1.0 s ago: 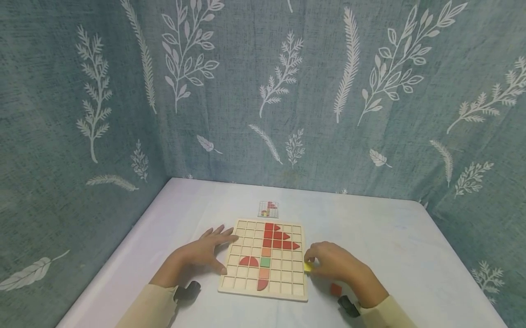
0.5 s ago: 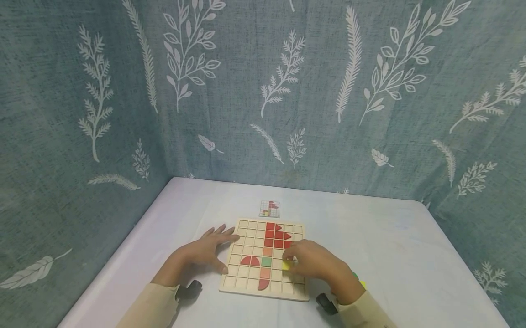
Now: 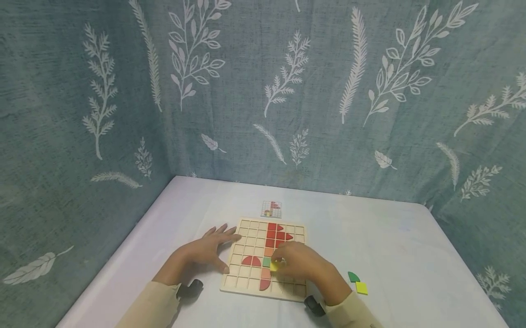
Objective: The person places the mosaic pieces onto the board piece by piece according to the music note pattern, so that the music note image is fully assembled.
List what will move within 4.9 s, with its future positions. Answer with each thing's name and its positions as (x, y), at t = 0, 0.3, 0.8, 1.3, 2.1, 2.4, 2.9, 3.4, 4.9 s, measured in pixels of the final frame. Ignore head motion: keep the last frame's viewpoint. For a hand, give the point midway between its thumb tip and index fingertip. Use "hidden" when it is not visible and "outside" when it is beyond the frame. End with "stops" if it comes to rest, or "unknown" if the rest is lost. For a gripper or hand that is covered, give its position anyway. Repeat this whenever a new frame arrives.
yellow square tile: (274, 267) (265, 267) (257, 270) stops
right hand: (266, 267) (259, 267) (252, 273) (251, 276) (252, 276) (249, 279) (256, 270) (297, 267) (351, 289)

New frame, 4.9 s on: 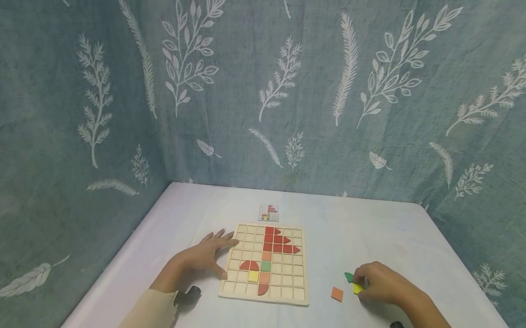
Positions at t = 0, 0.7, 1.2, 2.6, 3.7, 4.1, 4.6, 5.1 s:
yellow square tile: (358, 289) (329, 278) (296, 272) (253, 285) stops
right hand: (349, 290) (321, 279) (287, 274) (248, 289) (252, 275) (250, 275) (251, 276) (247, 282)

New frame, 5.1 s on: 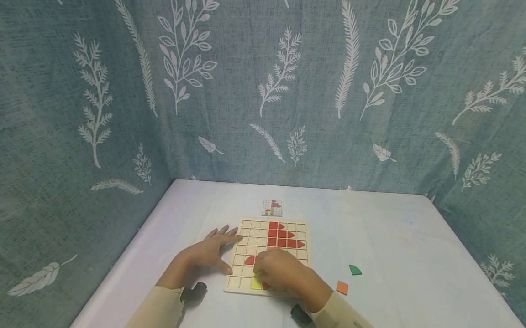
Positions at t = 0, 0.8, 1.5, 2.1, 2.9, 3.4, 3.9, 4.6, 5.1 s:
orange square tile: (342, 288) (342, 288) (342, 288) (342, 287) (300, 272) (262, 270) (247, 269) stops
right hand: (251, 277) (263, 275) (326, 277) (332, 289) (290, 273) (255, 267) (239, 270) stops

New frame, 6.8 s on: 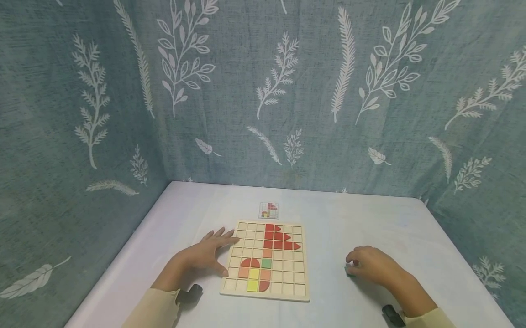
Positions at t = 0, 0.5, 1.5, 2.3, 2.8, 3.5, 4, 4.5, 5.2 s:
green quarter-circle tile: (349, 271) (348, 270) (347, 270) (344, 267) (330, 265) (286, 262) (259, 268) (240, 281) (240, 283)
right hand: (339, 268) (340, 272) (340, 271) (336, 269) (320, 265) (277, 262) (249, 271) (232, 282) (230, 285)

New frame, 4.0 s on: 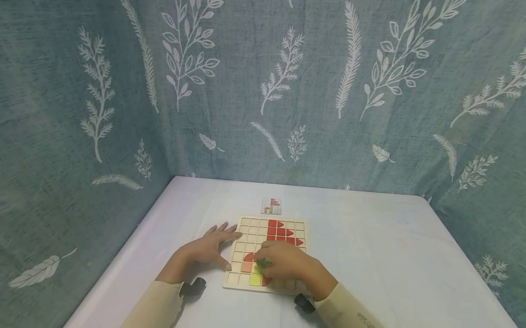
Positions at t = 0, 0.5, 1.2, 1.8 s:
green quarter-circle tile: (262, 263) (243, 276) stops
right hand: (252, 266) (235, 276) stops

